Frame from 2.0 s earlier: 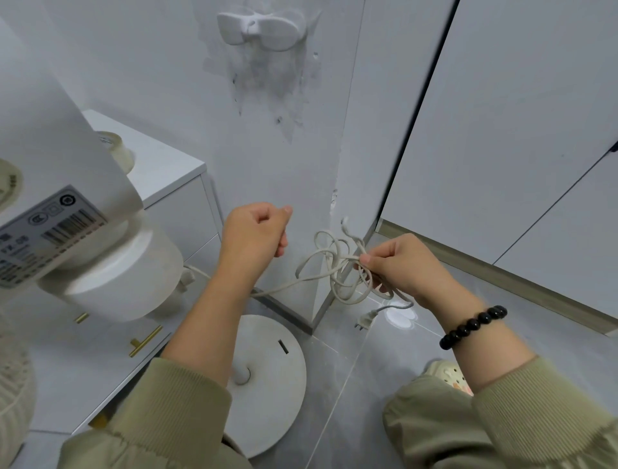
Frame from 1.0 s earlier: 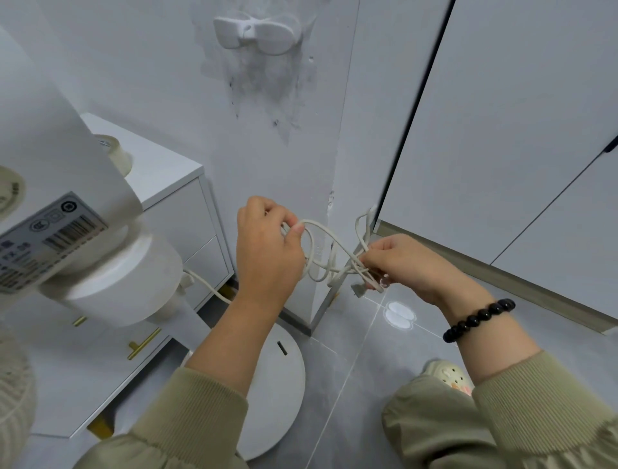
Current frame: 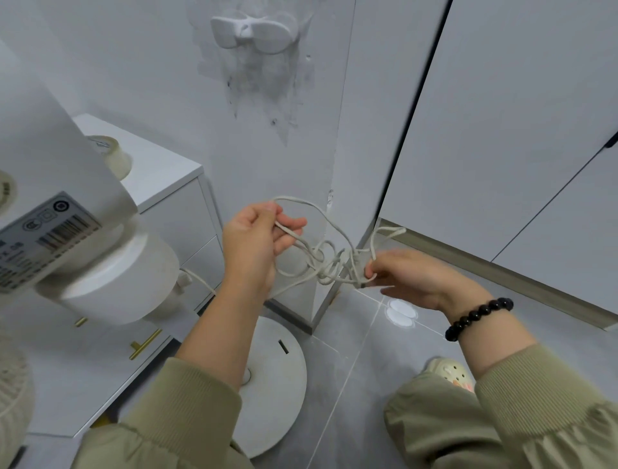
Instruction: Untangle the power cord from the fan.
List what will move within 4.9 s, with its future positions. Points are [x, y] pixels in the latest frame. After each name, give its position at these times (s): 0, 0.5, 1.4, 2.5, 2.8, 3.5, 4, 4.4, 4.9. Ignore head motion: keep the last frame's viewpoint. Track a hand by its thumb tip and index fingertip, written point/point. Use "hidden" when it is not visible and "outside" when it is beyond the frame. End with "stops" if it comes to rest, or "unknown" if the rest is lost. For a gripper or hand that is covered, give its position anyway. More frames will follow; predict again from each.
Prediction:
white fan power cord: [326, 263] [321, 248] [346, 268] [326, 243] [326, 261] [353, 282] [326, 277] [332, 285] [330, 279]
left hand: [270, 205]/[283, 212] [245, 229]/[256, 233] [332, 305]/[337, 295] [317, 250]/[338, 266] [307, 249]/[317, 272] [298, 216]/[310, 236] [305, 224]/[317, 247] [316, 235]/[330, 255] [278, 225]/[290, 219]
right hand: [366, 273]/[365, 275] [365, 255]/[352, 239] [386, 226]/[382, 219] [333, 242]/[334, 255] [334, 258]/[332, 251] [351, 266]/[341, 275] [334, 250]/[320, 236] [311, 245]/[329, 263] [354, 264]/[339, 280]

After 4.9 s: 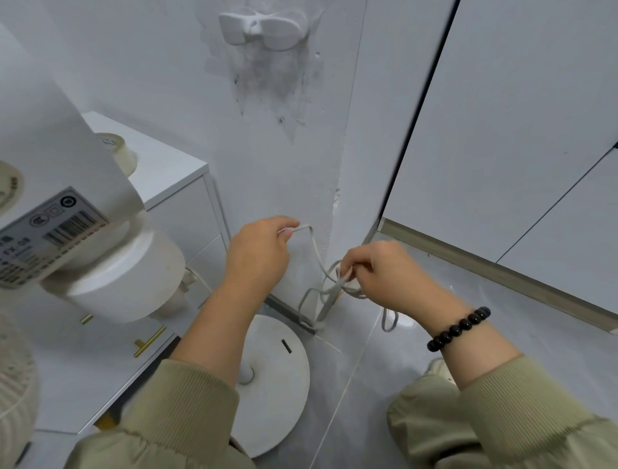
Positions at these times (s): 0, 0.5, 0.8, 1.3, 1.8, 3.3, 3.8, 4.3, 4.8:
white fan power cord: [336, 278] [359, 264] [367, 265] [361, 241] [334, 227] [348, 262] [338, 229] [340, 263] [338, 255]
left hand: [284, 223]/[296, 218] [280, 255]/[322, 226] [341, 282]/[341, 264] [319, 220]/[333, 231] [278, 225]/[290, 231] [305, 253]/[320, 264] [299, 222]/[314, 228] [293, 255]/[322, 265] [330, 238]/[332, 241]
right hand: [361, 264]/[345, 279] [381, 246]/[360, 245] [381, 237]/[363, 239] [380, 241]/[376, 245] [368, 250]/[382, 268] [389, 218]/[384, 236] [347, 291]/[351, 304] [379, 215]/[369, 230] [373, 268]/[352, 270]

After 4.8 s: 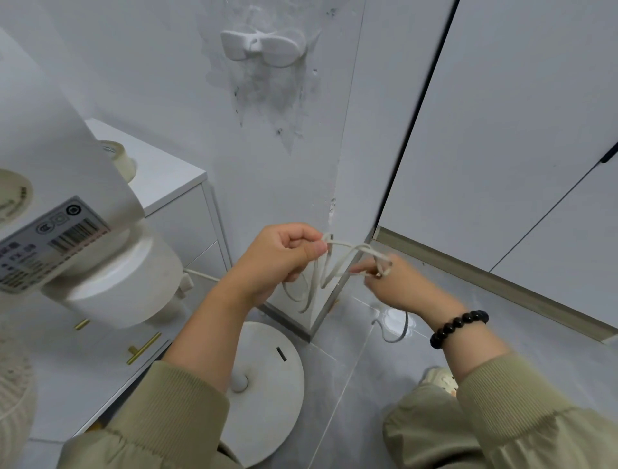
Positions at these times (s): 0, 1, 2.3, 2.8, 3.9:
white fan power cord: [333, 263] [316, 253] [318, 273] [317, 289] [333, 292]
left hand: [326, 246]/[327, 250] [301, 238]/[300, 246] [312, 235]/[316, 244] [315, 238]/[310, 247] [301, 229]/[308, 241]
right hand: [367, 277]/[347, 279] [378, 284]/[344, 249] [337, 286]/[316, 259] [319, 280]/[318, 277] [331, 294]/[334, 313]

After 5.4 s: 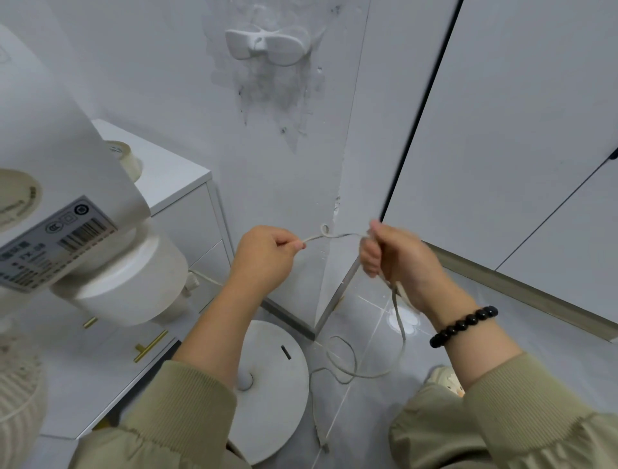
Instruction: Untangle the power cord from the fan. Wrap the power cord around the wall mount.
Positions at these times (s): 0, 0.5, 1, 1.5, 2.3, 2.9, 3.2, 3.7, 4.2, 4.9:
white fan power cord: [391, 288] [378, 286] [383, 305] [431, 302] [494, 114] [372, 136] [374, 147] [338, 151] [251, 151] [238, 169]
left hand: [300, 236]/[308, 243] [302, 234]/[306, 238] [319, 235]/[315, 244] [331, 214]/[336, 221] [310, 21]/[297, 37] [213, 60]/[194, 65] [231, 70]/[207, 79] [230, 86]/[221, 93] [234, 100]/[241, 102] [223, 77]/[220, 84]
right hand: [359, 225]/[379, 255] [387, 238]/[381, 255] [377, 240]/[361, 249] [424, 226]/[409, 221] [413, 16]/[417, 63] outside outside [339, 32]/[325, 26] [289, 112]/[280, 128] [301, 89]/[285, 96]

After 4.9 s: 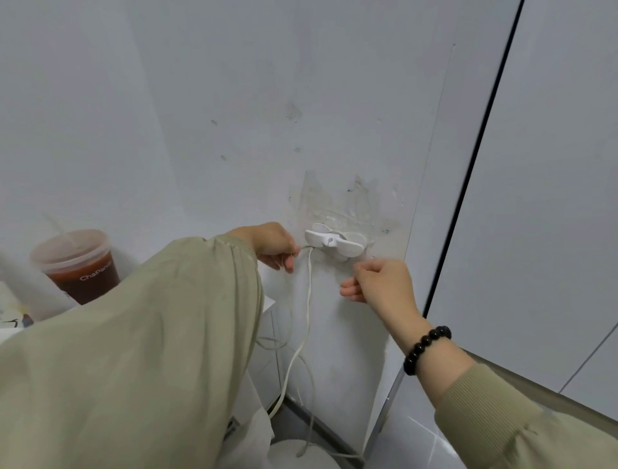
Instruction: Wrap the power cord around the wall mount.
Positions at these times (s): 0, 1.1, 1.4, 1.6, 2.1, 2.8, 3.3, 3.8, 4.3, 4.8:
white fan power cord: [307, 319] [270, 276] [264, 242] [286, 214] [330, 196] [429, 134] [507, 279] [503, 368] [434, 267] [400, 307]
left hand: [298, 250]/[297, 258] [307, 175]/[313, 197] [287, 169]/[290, 188] [308, 156]/[311, 174] [360, 154]/[344, 171] [377, 154]/[372, 183] [394, 152]/[366, 186] [379, 151]/[361, 183] [329, 199]/[311, 222] [316, 270]/[351, 261]
right hand: [359, 270]/[348, 275] [317, 208]/[321, 222] [350, 187]/[349, 207] [358, 149]/[360, 172] [434, 124]/[436, 173] [557, 117]/[524, 154] [604, 175]/[587, 184] [598, 195]/[585, 178] [564, 164]/[537, 165] [495, 233]/[497, 224]

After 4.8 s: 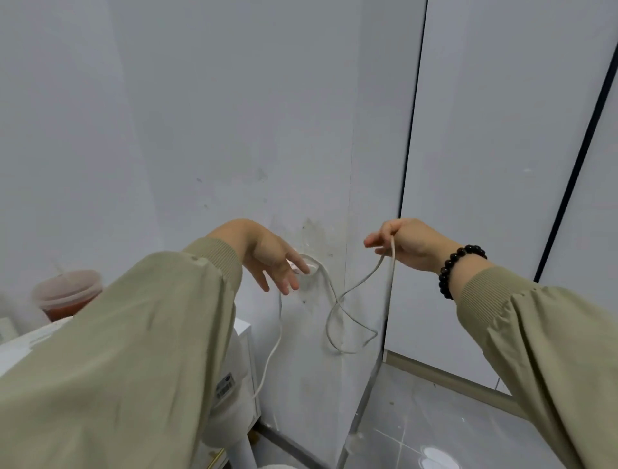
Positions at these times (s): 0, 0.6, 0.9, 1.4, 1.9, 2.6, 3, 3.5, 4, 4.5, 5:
white fan power cord: [338, 303] [302, 340] [308, 339] [281, 326] [273, 321] [261, 272] [242, 257] [256, 242] [294, 187] [350, 176] [381, 286]
left hand: [281, 282]/[306, 276] [288, 266]/[306, 266] [278, 262]/[294, 265] [257, 296]/[275, 287] [260, 275]/[260, 287] [275, 228]/[274, 239] [259, 226]/[263, 235] [261, 208]/[261, 221] [291, 193]/[285, 205] [332, 186]/[319, 203] [346, 190]/[338, 212]
right hand: [393, 250]/[385, 243] [330, 295]/[328, 290] [306, 296]/[308, 303] [302, 287]/[295, 285] [317, 278]/[312, 291] [304, 273]/[299, 255] [279, 246]/[275, 255] [298, 202]/[303, 217] [371, 168]/[358, 189] [378, 187]/[381, 162] [407, 195]/[402, 172]

